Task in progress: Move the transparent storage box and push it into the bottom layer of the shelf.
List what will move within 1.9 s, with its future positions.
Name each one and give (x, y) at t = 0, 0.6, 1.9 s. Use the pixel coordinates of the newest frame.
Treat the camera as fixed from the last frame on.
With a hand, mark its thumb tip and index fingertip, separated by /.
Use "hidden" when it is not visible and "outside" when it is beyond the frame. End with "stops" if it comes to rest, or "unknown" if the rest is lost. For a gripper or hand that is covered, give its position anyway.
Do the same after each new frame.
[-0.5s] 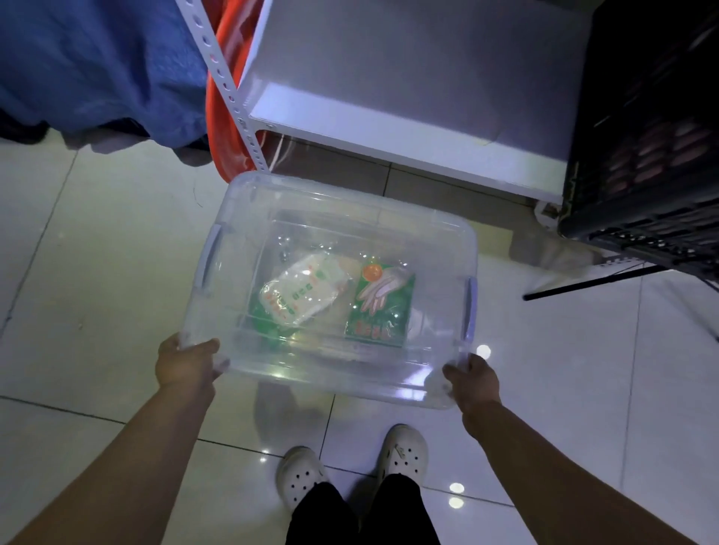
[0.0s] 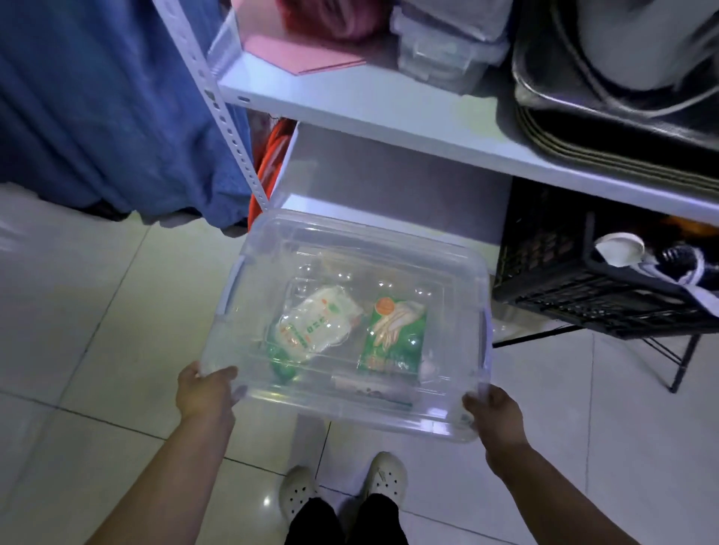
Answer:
transparent lidded storage box: (353, 323) (378, 224) (378, 176)
left hand: (238, 367)/(212, 360) (254, 249)/(231, 238) (318, 159)/(306, 163)
right hand: (465, 400)/(466, 396) (497, 298)/(500, 297) (455, 200)/(472, 205)

